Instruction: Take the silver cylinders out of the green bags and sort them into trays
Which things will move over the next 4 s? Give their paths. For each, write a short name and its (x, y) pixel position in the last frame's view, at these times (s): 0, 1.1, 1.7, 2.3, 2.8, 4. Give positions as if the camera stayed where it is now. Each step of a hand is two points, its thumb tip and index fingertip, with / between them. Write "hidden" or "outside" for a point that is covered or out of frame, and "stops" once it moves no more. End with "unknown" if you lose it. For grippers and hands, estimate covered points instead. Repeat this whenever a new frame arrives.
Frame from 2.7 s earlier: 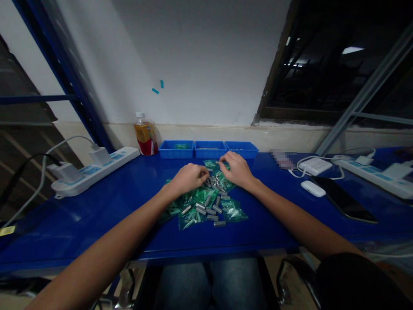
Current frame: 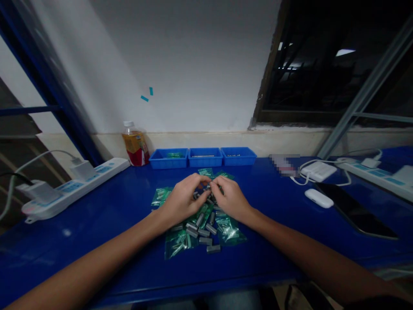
tiny silver metal part: (210, 184) (232, 152) hidden hidden hidden hidden
left hand: (209, 192)/(210, 184) (153, 195)/(157, 189) (168, 192)/(165, 190) (210, 184)/(204, 183) (205, 189)/(206, 186) (206, 188)/(204, 183)
right hand: (211, 183)/(212, 193) (233, 152)/(235, 154) (218, 175)/(220, 176) (209, 188)/(209, 188) (207, 187)/(206, 191) (208, 186)/(207, 191)

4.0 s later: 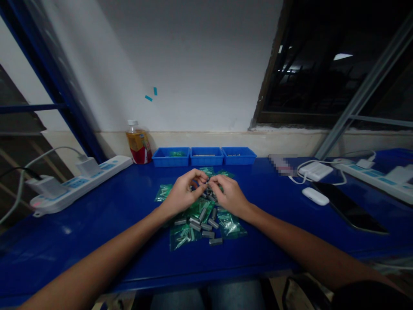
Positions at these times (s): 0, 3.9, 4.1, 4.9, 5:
small green plastic bag: (206, 171) (206, 166) (209, 166) (172, 141) (176, 150)
right hand: (210, 183)/(209, 187) (209, 169)/(209, 157) (217, 170)/(214, 170) (217, 174)/(218, 171) (219, 174)/(221, 169)

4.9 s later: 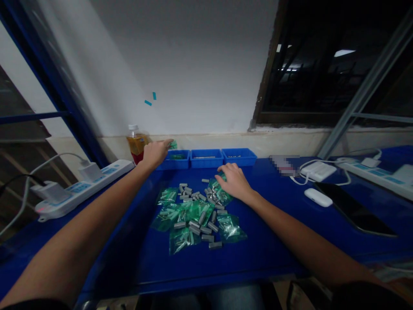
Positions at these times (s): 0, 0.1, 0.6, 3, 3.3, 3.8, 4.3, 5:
small green plastic bag: (172, 145) (176, 153) (175, 159) hidden hidden hidden hidden hidden
small green plastic bag: (222, 177) (222, 177) (225, 172) (173, 158) stops
silver cylinder: hidden hidden hidden (184, 179) (192, 186) (193, 183) (209, 154) hidden
left hand: (172, 147)/(170, 141) (174, 151)/(173, 143) (195, 179)/(196, 178) (182, 179)/(185, 182) (189, 183)/(190, 193) (190, 186)/(193, 185) (183, 189)/(189, 186) (181, 185)/(184, 188)
right hand: (217, 177)/(218, 173) (219, 177)/(222, 171) (225, 173)/(225, 164) (200, 180)/(199, 167) (190, 189)/(188, 187) (195, 187)/(195, 182) (212, 156)/(212, 157) (205, 160)/(204, 162)

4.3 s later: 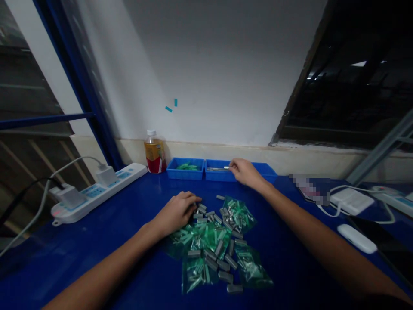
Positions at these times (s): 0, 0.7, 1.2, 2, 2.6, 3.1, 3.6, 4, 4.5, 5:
silver cylinder: hidden (197, 203) (201, 198) (213, 212) (212, 214) (214, 212) (225, 166) hidden hidden hidden
silver cylinder: hidden hidden hidden hidden hidden hidden hidden (188, 198) (202, 201) (212, 211)
left hand: (198, 206)/(204, 202) (197, 202)/(200, 205) (199, 198)/(198, 198) (210, 215)/(213, 214) (211, 217)/(212, 214) (208, 209)/(205, 215) (199, 206)/(199, 210) (187, 201)/(187, 199) (199, 199)/(201, 194) (209, 214)/(211, 210)
right hand: (230, 170)/(229, 171) (220, 171)/(218, 173) (210, 186)/(208, 183) (215, 218)/(215, 214) (218, 216)/(217, 219) (217, 216)/(217, 215) (229, 167)/(228, 166) (222, 171)/(224, 171) (206, 207)/(205, 199) (216, 211)/(213, 214)

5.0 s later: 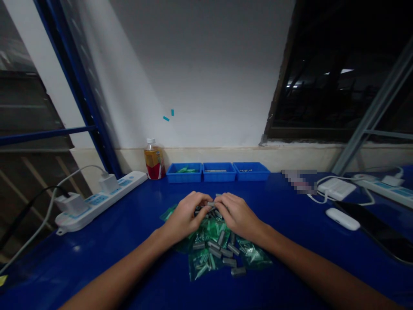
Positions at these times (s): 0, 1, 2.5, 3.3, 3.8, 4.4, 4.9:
silver cylinder: (212, 204) (224, 165) hidden hidden hidden hidden hidden
silver cylinder: hidden (202, 214) (212, 208) (232, 183) (220, 166) hidden hidden
left hand: (209, 207)/(211, 204) (201, 212)/(202, 212) (211, 206)/(209, 206) (198, 206)/(200, 202) (197, 203)/(196, 203) (211, 205)/(216, 203) (211, 204)/(211, 188)
right hand: (216, 203)/(213, 207) (226, 167)/(226, 166) (213, 212)/(212, 211) (233, 187)/(233, 186) (222, 169)/(221, 169) (212, 210)/(207, 205) (215, 206)/(214, 208)

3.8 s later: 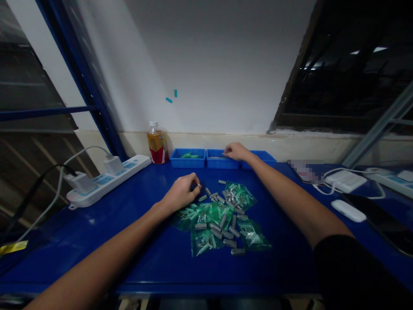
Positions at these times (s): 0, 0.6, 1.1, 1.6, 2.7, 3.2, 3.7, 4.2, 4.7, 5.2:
tiny silver metal part: hidden (214, 189) (216, 191) (252, 152) hidden hidden hidden hidden hidden hidden
left hand: (200, 188)/(200, 188) (214, 190)/(219, 189) (215, 189)/(215, 174) (205, 200)/(205, 198) (217, 195)/(219, 191) (215, 195)/(221, 191) (213, 189)/(217, 190) (215, 193)/(219, 188) (210, 190)/(212, 191) (209, 187)/(210, 189)
right hand: (227, 156)/(225, 156) (215, 195)/(210, 190) (219, 191)/(217, 194) (253, 150)/(255, 153) (223, 191)/(224, 196) (223, 188)/(222, 198) (219, 193)/(217, 189) (223, 192)/(220, 193) (228, 161)/(227, 153) (224, 163)/(223, 155)

